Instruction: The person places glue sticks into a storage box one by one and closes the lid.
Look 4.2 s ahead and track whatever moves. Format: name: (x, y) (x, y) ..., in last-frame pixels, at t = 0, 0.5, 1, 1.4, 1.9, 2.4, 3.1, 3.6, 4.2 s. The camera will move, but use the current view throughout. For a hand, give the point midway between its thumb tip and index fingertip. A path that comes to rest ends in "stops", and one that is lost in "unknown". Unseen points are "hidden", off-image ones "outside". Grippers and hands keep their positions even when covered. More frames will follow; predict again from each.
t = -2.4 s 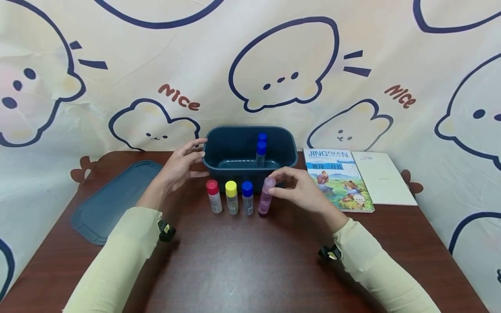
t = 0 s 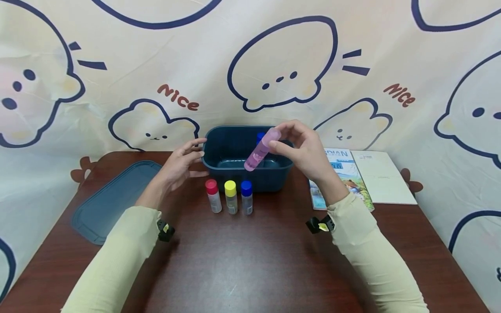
purple glue stick: (262, 150) (265, 147) (268, 149) (268, 150) (267, 153) (265, 156) stops
right hand: (267, 136) (268, 134) (268, 136) (265, 139) (263, 144) (261, 149) (258, 158) (259, 157) (260, 153)

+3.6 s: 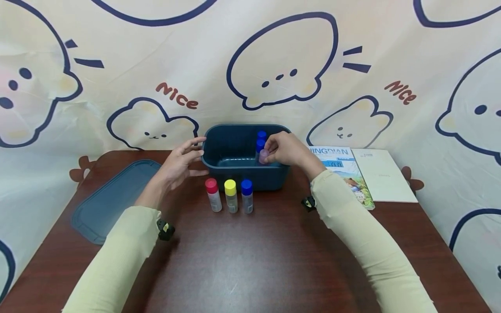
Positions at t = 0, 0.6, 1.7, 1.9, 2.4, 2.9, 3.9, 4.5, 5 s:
blue-capped glue stick: (247, 197) (247, 197) (247, 197) (247, 197) (247, 197) (247, 197) (247, 197) (248, 195) (250, 180)
right hand: (259, 156) (260, 152) (250, 151) (249, 155) (243, 168) (240, 179) (237, 187) (240, 182) (243, 166)

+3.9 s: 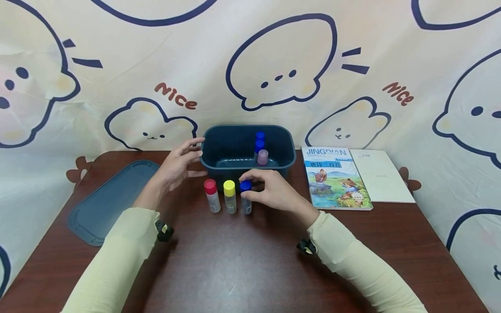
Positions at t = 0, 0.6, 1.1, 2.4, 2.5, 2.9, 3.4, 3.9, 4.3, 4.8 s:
blue-capped glue stick: (246, 197) (247, 195) (249, 180) (248, 145) (247, 145) (241, 149) (237, 148) (230, 148) (228, 148) (227, 150)
right hand: (236, 187) (239, 183) (242, 167) (247, 127) (246, 128) (238, 133) (231, 134) (223, 132) (220, 133) (217, 137)

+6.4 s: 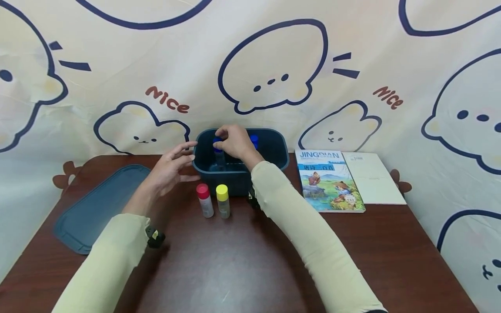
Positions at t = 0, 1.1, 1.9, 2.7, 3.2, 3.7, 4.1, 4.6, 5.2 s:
yellow-capped glue stick: (223, 201) (223, 201) (223, 201) (223, 201) (223, 201) (223, 201) (223, 201) (223, 200) (227, 184)
right hand: (209, 139) (209, 141) (209, 152) (209, 171) (210, 184) (211, 192) (211, 191) (212, 187) (217, 169)

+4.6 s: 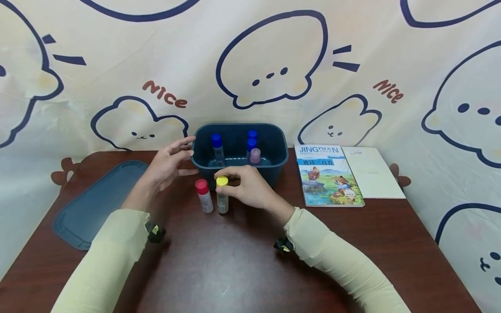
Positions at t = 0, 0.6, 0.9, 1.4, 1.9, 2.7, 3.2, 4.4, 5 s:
yellow-capped glue stick: (222, 196) (226, 180) (226, 173) (227, 161) (229, 149) (231, 144) (228, 145) (223, 149) (223, 151)
right hand: (211, 183) (216, 165) (218, 156) (221, 142) (227, 128) (228, 125) (221, 128) (212, 135) (211, 139)

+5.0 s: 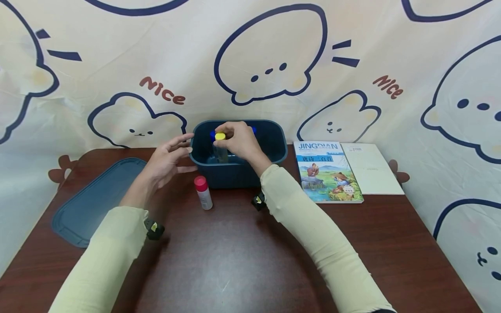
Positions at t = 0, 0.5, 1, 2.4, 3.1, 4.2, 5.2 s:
right hand: (209, 137) (208, 139) (208, 143) (210, 137) (205, 142) (191, 165) (188, 181)

